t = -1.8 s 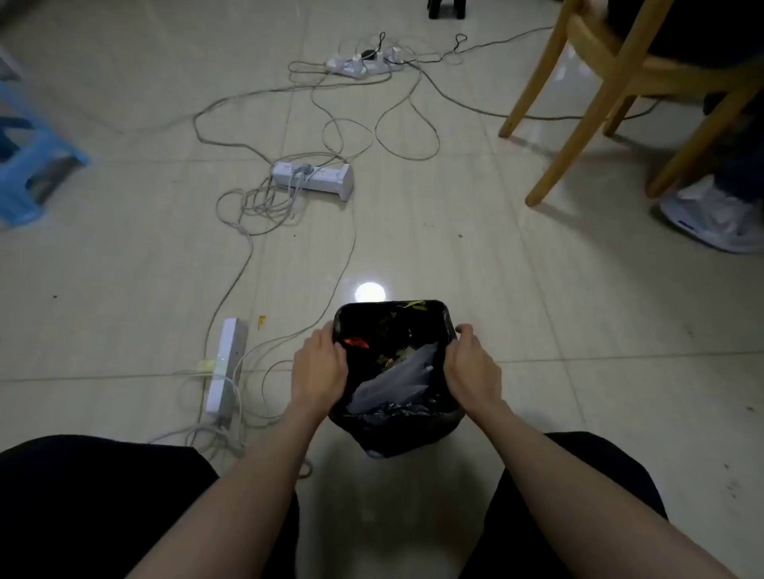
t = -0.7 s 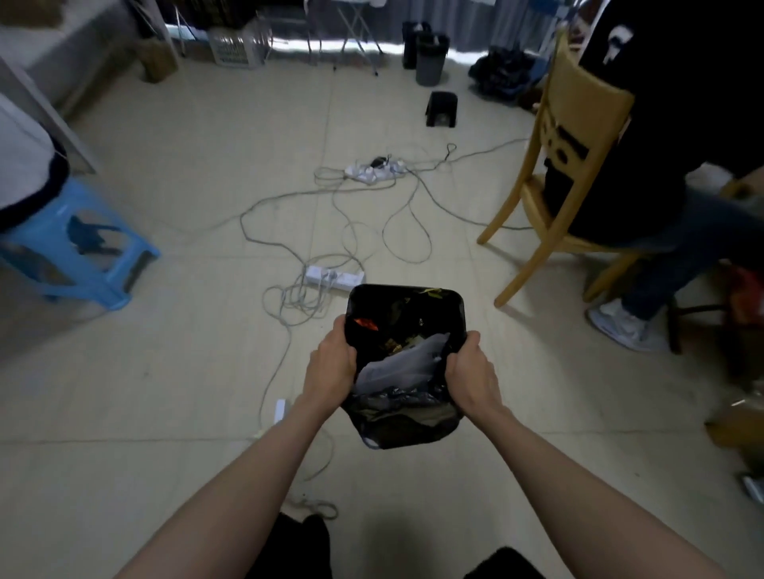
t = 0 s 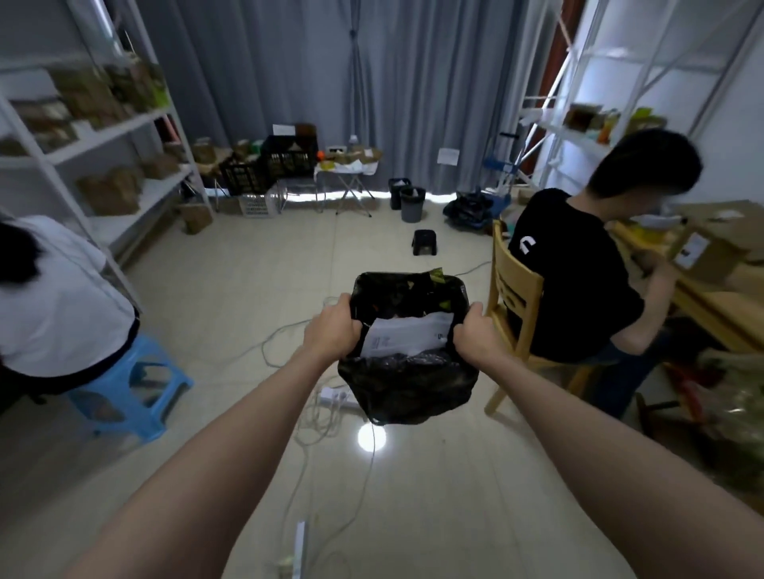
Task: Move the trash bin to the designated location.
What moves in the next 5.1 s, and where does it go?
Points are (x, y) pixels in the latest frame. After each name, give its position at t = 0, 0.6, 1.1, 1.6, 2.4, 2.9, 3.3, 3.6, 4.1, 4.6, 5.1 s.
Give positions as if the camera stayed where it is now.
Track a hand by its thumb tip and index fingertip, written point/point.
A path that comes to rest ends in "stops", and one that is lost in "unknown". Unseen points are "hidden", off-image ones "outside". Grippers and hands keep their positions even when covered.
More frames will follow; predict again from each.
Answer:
dark rectangular trash bin: (407, 349) (415, 291) (431, 227) (416, 192) (457, 148) (468, 138) (473, 135) (471, 137) (461, 149) (445, 160) (434, 187)
black garbage bag with blue drawstring: (407, 340) (414, 278) (433, 212) (418, 176) (458, 135) (469, 126) (473, 123) (472, 124) (462, 135) (447, 145) (435, 172)
left hand: (350, 319)/(347, 302) (366, 254)/(365, 247) (397, 197)/(394, 193) (389, 164)/(387, 162) (438, 128)/(436, 126) (451, 121)/(449, 120) (458, 119)/(456, 119) (458, 121)/(456, 120) (450, 133)/(448, 132) (434, 144)/(432, 142) (423, 171)/(422, 170)
right hand: (467, 326)/(468, 320) (469, 262)/(474, 253) (468, 202)/(469, 197) (443, 164)/(446, 162) (477, 127)/(479, 125) (486, 118)/(487, 117) (488, 116)/(489, 115) (486, 118)/(487, 118) (474, 132)/(475, 132) (457, 144)/(459, 144) (445, 172)/(448, 173)

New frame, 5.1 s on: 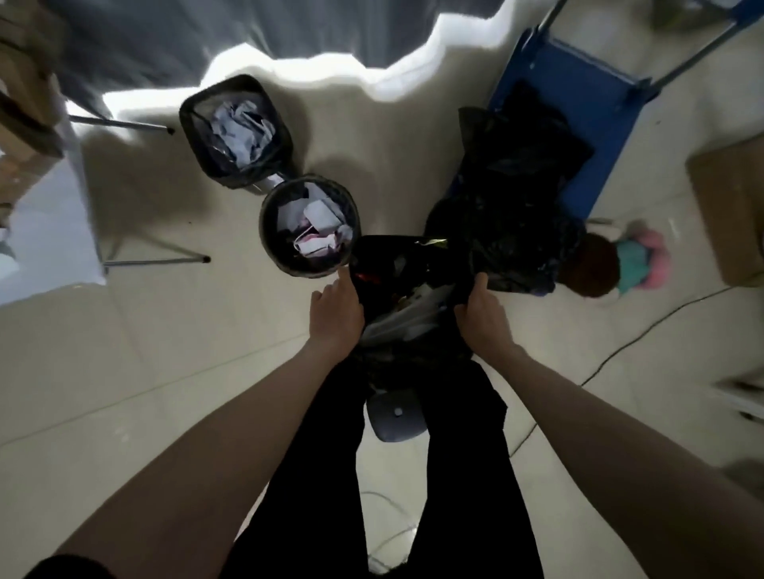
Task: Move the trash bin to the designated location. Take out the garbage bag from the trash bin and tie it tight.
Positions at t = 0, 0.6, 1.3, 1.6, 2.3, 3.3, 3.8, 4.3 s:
dark rectangular trash bin: (411, 310) (394, 270) (387, 225) (391, 232) (389, 238) stops
black garbage bag with blue drawstring: (411, 304) (392, 267) (386, 230) (390, 238) (389, 249) (394, 254) (388, 234) (390, 237)
left hand: (346, 304)/(338, 265) (351, 271)/(344, 250) (349, 226)/(351, 199) (357, 234)/(357, 213) (366, 273)/(362, 266) (388, 258)/(390, 257) (366, 191)/(369, 176) (370, 186)/(374, 181)
right hand: (464, 306)/(475, 286) (427, 262)/(435, 248) (417, 221)/(420, 212) (422, 232)/(428, 228) (424, 254)/(426, 246) (421, 251)/(423, 250) (432, 199)/(432, 191) (433, 198)/(430, 196)

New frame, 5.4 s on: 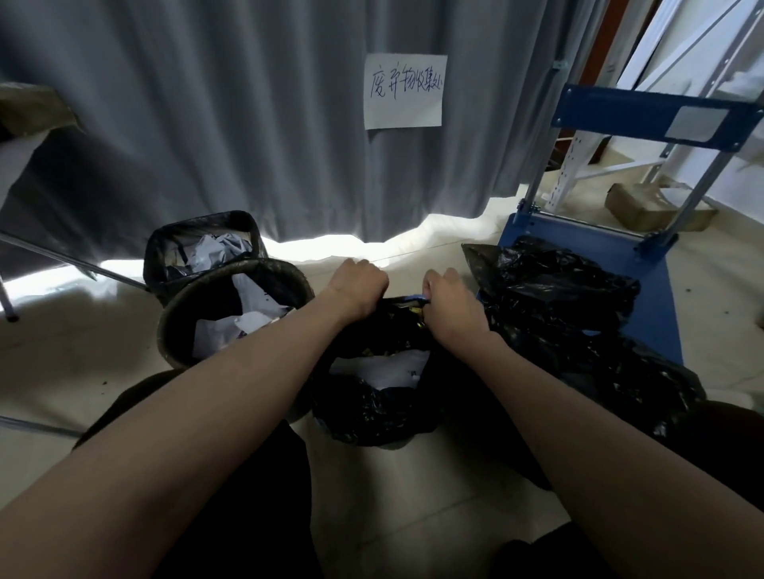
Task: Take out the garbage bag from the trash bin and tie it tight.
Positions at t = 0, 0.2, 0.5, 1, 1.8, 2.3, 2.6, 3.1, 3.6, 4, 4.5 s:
black garbage bag with blue drawstring: (377, 369) (380, 364) (377, 365) (378, 369) (377, 354) (378, 357) (378, 354) (381, 351) (383, 347) (388, 349) (380, 362)
left hand: (372, 291)/(375, 290) (383, 276)/(377, 267) (373, 288)/(367, 270) (341, 309)/(343, 289) (317, 305)/(317, 291) (395, 339)/(367, 330) (437, 376)/(414, 348) (389, 315)/(400, 318) (379, 333)/(391, 307) (371, 391)/(379, 382) (325, 334)/(311, 317)
right hand: (438, 300)/(430, 291) (443, 324)/(456, 304) (445, 352)/(464, 350) (433, 362)/(447, 346) (455, 306)/(458, 298) (438, 325)/(452, 309) (439, 319)/(449, 302) (454, 321)/(426, 303) (448, 298)/(449, 305) (449, 348)/(454, 347) (457, 324)/(457, 333)

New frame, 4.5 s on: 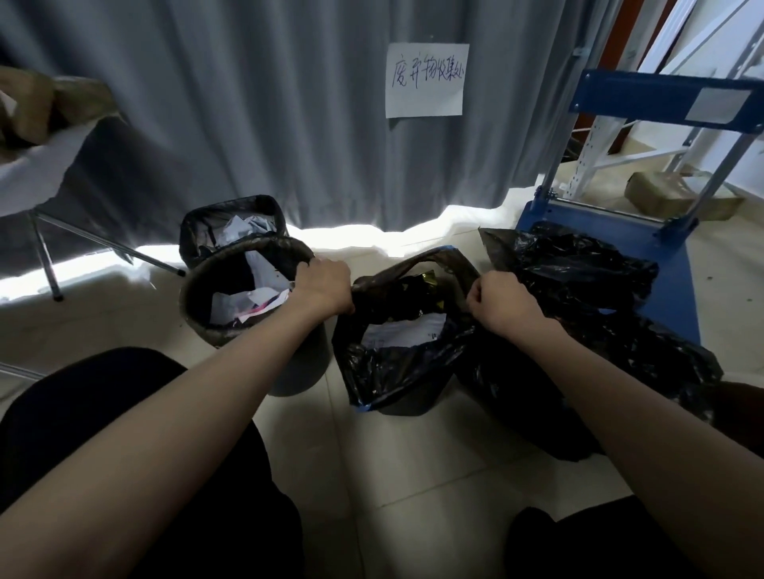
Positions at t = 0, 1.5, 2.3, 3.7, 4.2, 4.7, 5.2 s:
left hand: (351, 304)/(338, 289) (426, 195)/(424, 197) (439, 255)/(429, 246) (424, 231)/(411, 231) (365, 324)/(389, 316) (394, 306)/(386, 303) (411, 314)/(403, 307)
right hand: (476, 295)/(476, 304) (444, 264)/(449, 267) (444, 231)/(443, 234) (445, 289)/(453, 286) (422, 333)/(400, 337) (400, 323)/(415, 325) (442, 283)/(430, 291)

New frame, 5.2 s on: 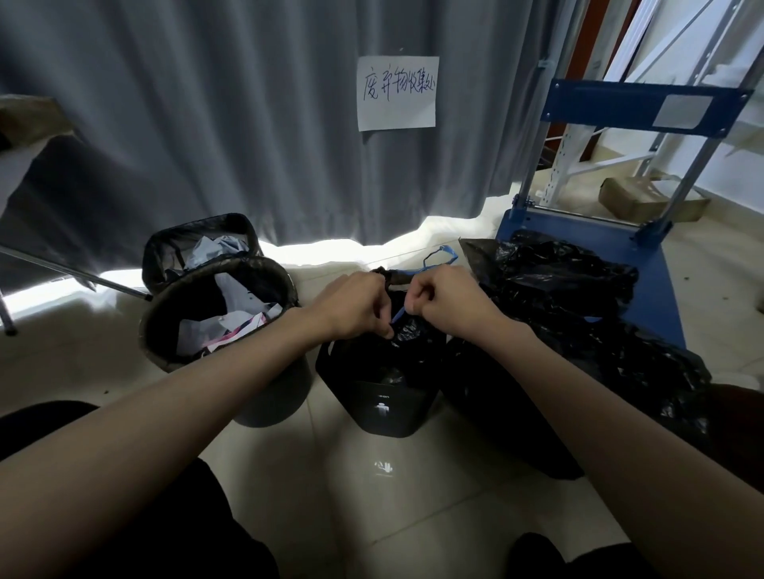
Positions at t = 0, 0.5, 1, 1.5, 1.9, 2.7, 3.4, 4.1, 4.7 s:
left hand: (391, 335)/(382, 328) (408, 310)/(397, 290) (394, 268)/(386, 269) (393, 236)/(385, 239) (404, 275)/(392, 264) (405, 287)/(398, 277) (379, 284)/(374, 277) (382, 279)/(369, 278) (378, 270)/(373, 265)
right hand: (422, 301)/(410, 311) (415, 286)/(410, 288) (388, 322)/(397, 324) (381, 298)/(385, 284) (391, 287)/(389, 290) (401, 255)/(397, 263) (385, 333)/(399, 331) (423, 313)/(420, 299) (410, 272)/(402, 278)

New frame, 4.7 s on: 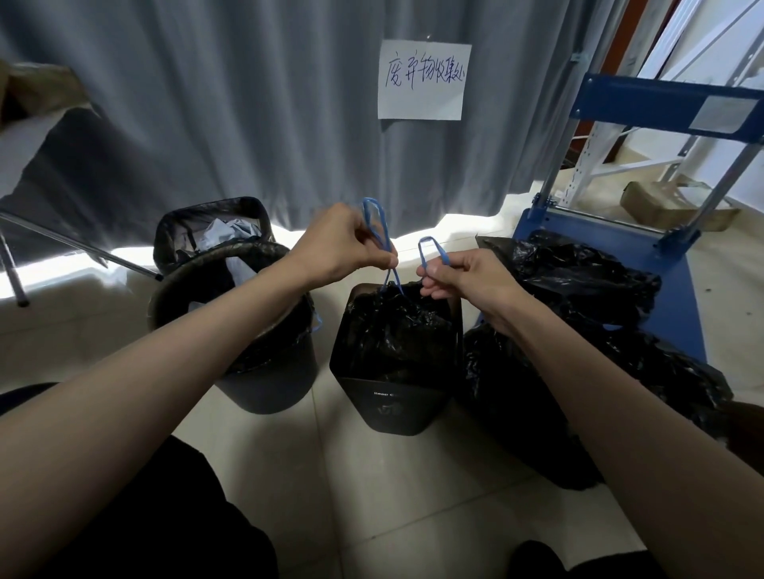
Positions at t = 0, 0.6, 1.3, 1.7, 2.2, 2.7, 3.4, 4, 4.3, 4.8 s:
left hand: (397, 263)/(391, 258) (421, 251)/(415, 247) (395, 267)/(397, 258) (403, 271)/(395, 266) (428, 286)/(413, 280) (432, 276)/(414, 280) (427, 286)/(416, 285) (404, 259)/(395, 258) (403, 255)/(391, 261) (345, 260)/(337, 261)
right hand: (429, 267)/(420, 273) (422, 261)/(409, 276) (417, 252)/(399, 261) (422, 259)/(416, 257) (416, 262)/(417, 258) (420, 250)/(416, 258) (434, 253)/(438, 244) (406, 278)/(418, 261) (436, 253)/(439, 242) (471, 286)/(495, 314)

